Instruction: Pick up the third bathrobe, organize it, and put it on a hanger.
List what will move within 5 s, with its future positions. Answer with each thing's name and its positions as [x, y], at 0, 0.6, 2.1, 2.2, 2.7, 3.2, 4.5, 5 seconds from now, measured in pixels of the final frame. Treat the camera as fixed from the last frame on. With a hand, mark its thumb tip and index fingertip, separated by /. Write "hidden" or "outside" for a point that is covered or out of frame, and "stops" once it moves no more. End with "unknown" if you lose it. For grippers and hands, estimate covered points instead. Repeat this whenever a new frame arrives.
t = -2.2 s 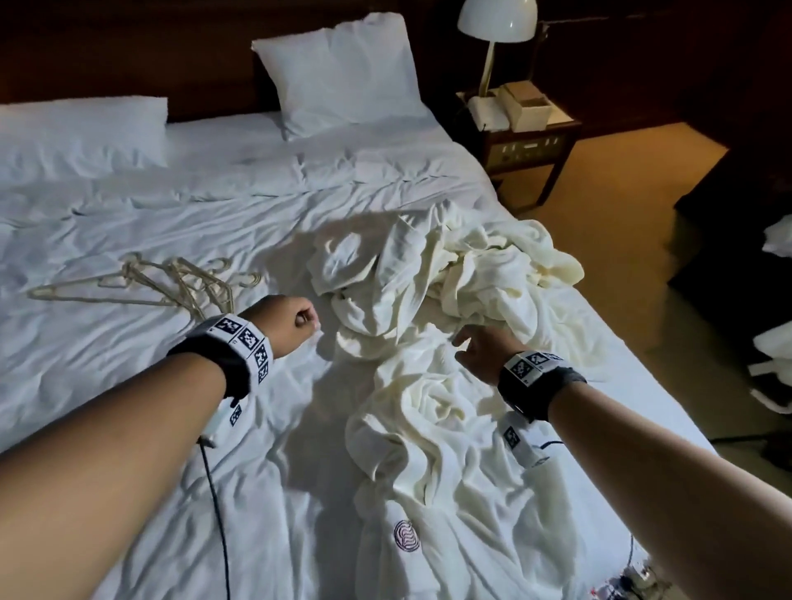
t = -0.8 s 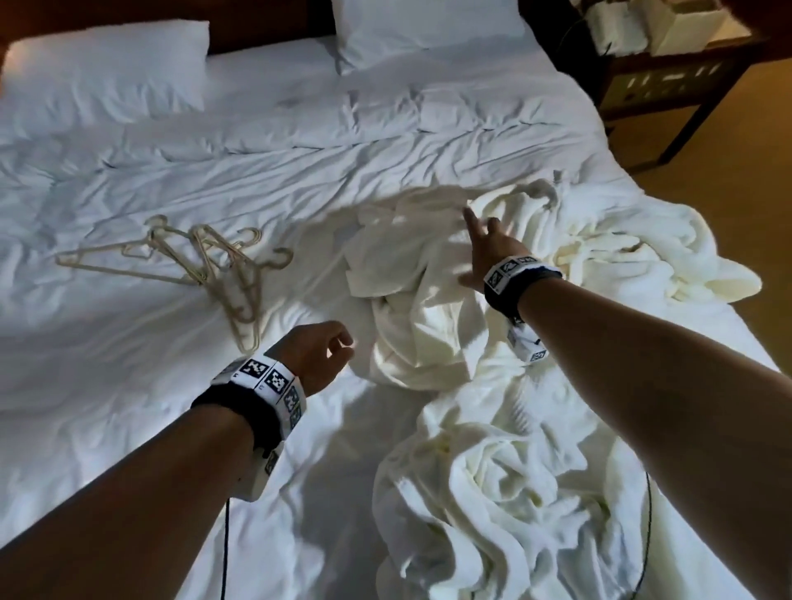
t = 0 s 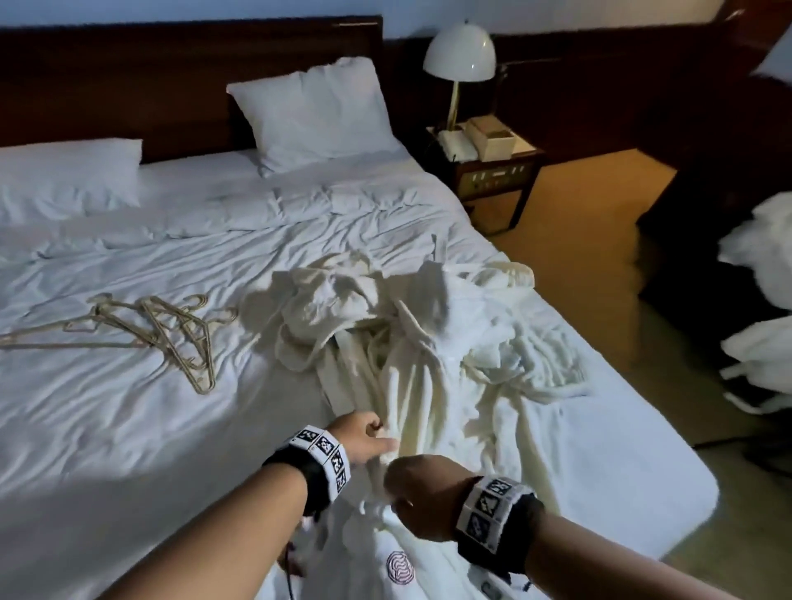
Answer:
white bathrobe with round logo: [421, 377] [356, 520] hidden hidden hidden hidden hidden hidden
left hand: [400, 445]/[380, 437] outside unknown
right hand: [402, 497]/[405, 498] [406, 573]/[351, 504] unknown

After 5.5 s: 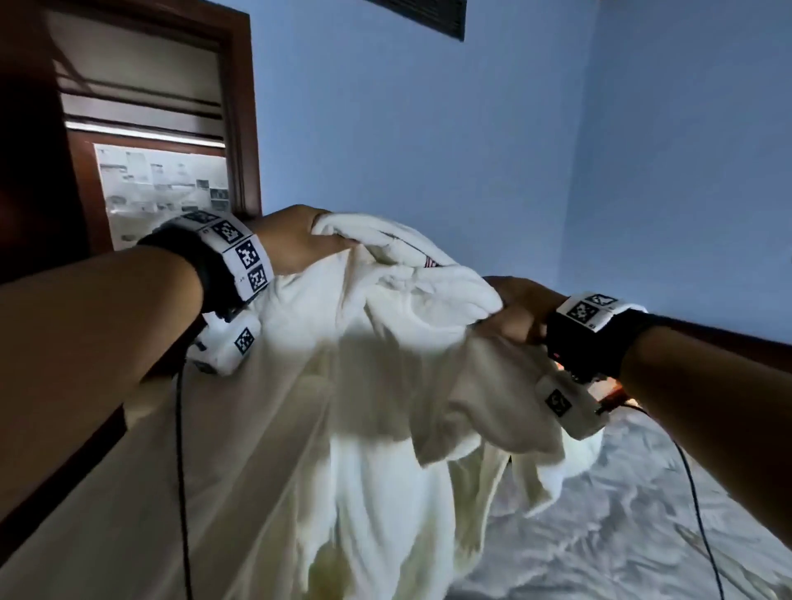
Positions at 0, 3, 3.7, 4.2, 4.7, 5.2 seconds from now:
white bathrobe with round logo: [346, 414] outside outside outside outside outside
left hand: [365, 240]/[354, 244] [261, 463]/[284, 464] outside [225, 515]/[241, 516] [226, 468]/[234, 477] outside
right hand: [468, 333]/[458, 300] outside [241, 573]/[233, 578] outside outside outside

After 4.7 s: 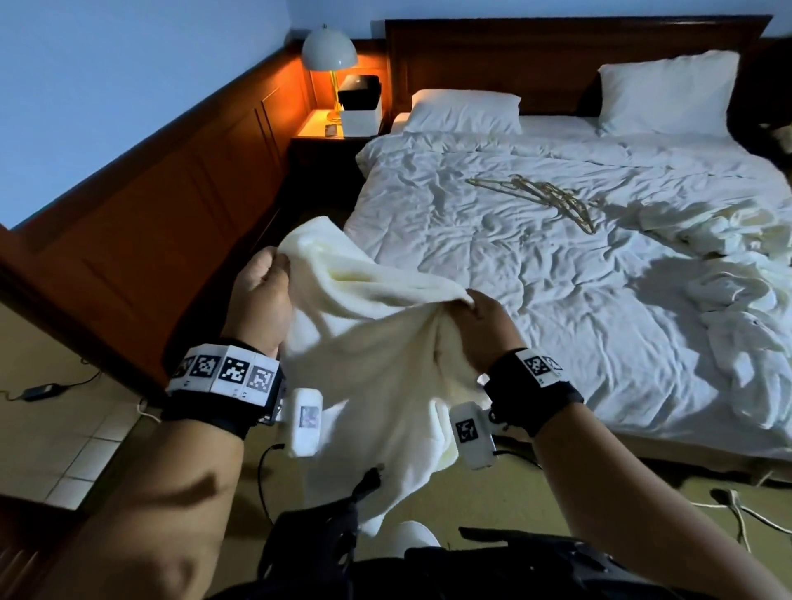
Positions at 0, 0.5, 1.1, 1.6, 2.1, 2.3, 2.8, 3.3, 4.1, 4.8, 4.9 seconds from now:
white bathrobe with round logo: [371, 359] [418, 404] [433, 409] [400, 405] [374, 354] [381, 348] [386, 380] [333, 376] [354, 353] [387, 345] [378, 343]
left hand: [284, 257]/[303, 256] [435, 400]/[404, 347] [413, 316]/[410, 322] [368, 306]/[371, 306] [287, 287]/[292, 281] [269, 308]/[279, 307] [248, 245]/[268, 245] [288, 217]/[308, 224] [314, 245]/[282, 196] [323, 159]/[325, 138] [303, 167]/[305, 150]
right hand: [449, 299]/[442, 306] [425, 320]/[416, 333] [448, 357]/[454, 347] [380, 348]/[397, 321] [402, 269]/[391, 274] [424, 219]/[409, 230] [420, 279]/[407, 261] [302, 322]/[334, 274] [303, 163]/[303, 163] [413, 280]/[420, 287] [437, 279]/[437, 275]

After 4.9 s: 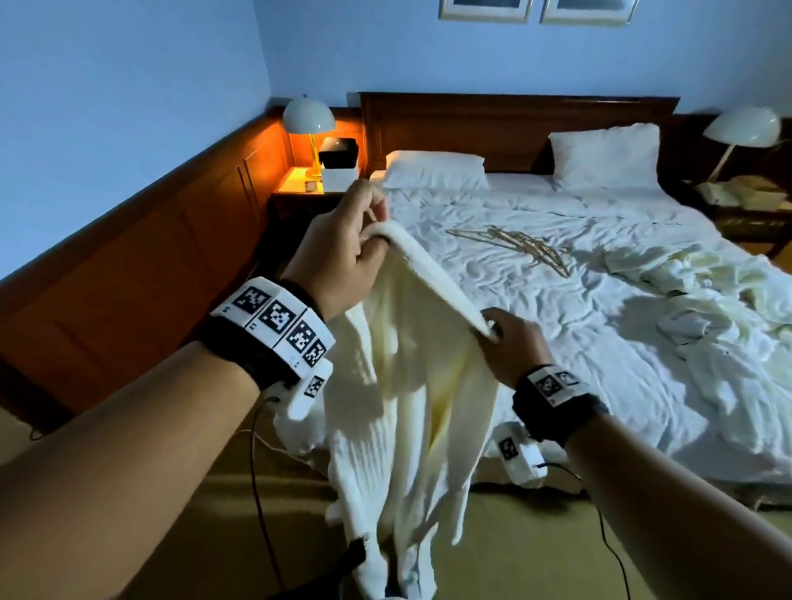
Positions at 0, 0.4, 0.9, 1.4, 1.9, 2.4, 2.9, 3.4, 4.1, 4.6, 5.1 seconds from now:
white bathrobe with round logo: [402, 396] [419, 400] [492, 388] [554, 419] [536, 402] [493, 281] [466, 350] stops
beige plastic hanger: hidden hidden hidden hidden hidden hidden [551, 252] [551, 252] [565, 260] [521, 276] [469, 279]
left hand: [375, 232]/[378, 217] [362, 296]/[368, 290] [502, 251]/[503, 231] [606, 297]/[579, 328] [583, 299]/[551, 274] [478, 157]/[480, 130] [493, 256]/[488, 250] [511, 272]/[505, 271] [519, 279]/[507, 279] [498, 292]/[481, 271] [431, 285]/[429, 279]
right hand: [476, 329]/[474, 326] [553, 277]/[527, 253] [624, 317]/[639, 314] [716, 326]/[728, 346] [713, 268]/[710, 260] [561, 152]/[563, 134] [557, 253]/[555, 251] [572, 276]/[570, 275] [586, 276]/[588, 285] [569, 272]/[577, 284] [518, 282]/[511, 278]

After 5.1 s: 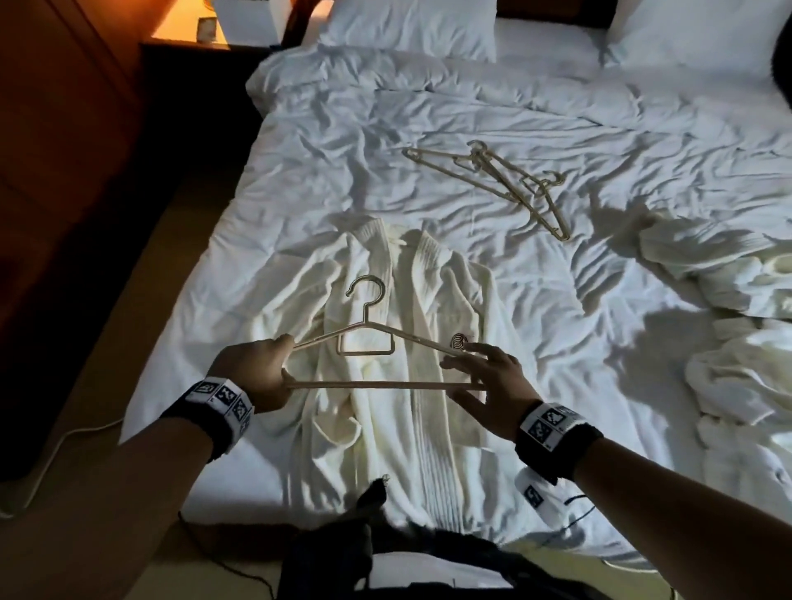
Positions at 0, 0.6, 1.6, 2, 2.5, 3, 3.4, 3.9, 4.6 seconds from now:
white bathrobe with round logo: [390, 377] [390, 377] [390, 377] [390, 377] [403, 354] [400, 379] [396, 380] [404, 378] [397, 395]
beige plastic hanger: [366, 354] [389, 320] [433, 258] [472, 253] [409, 246] [404, 272] [387, 292] [393, 277] [380, 288]
left hand: [286, 373]/[285, 356] [317, 341]/[313, 326] [380, 264]/[372, 251] [373, 244]/[400, 221] [376, 230]/[380, 229] [389, 266]/[398, 259] [375, 261]/[379, 266] [380, 254]/[380, 258] [367, 278]/[364, 283]
right hand: [451, 388]/[445, 364] [468, 342]/[466, 340] [465, 283]/[482, 242] [509, 274]/[517, 250] [443, 267]/[448, 243] [424, 269]/[433, 269] [436, 257]/[428, 246] [429, 256]/[418, 247] [388, 256]/[389, 255]

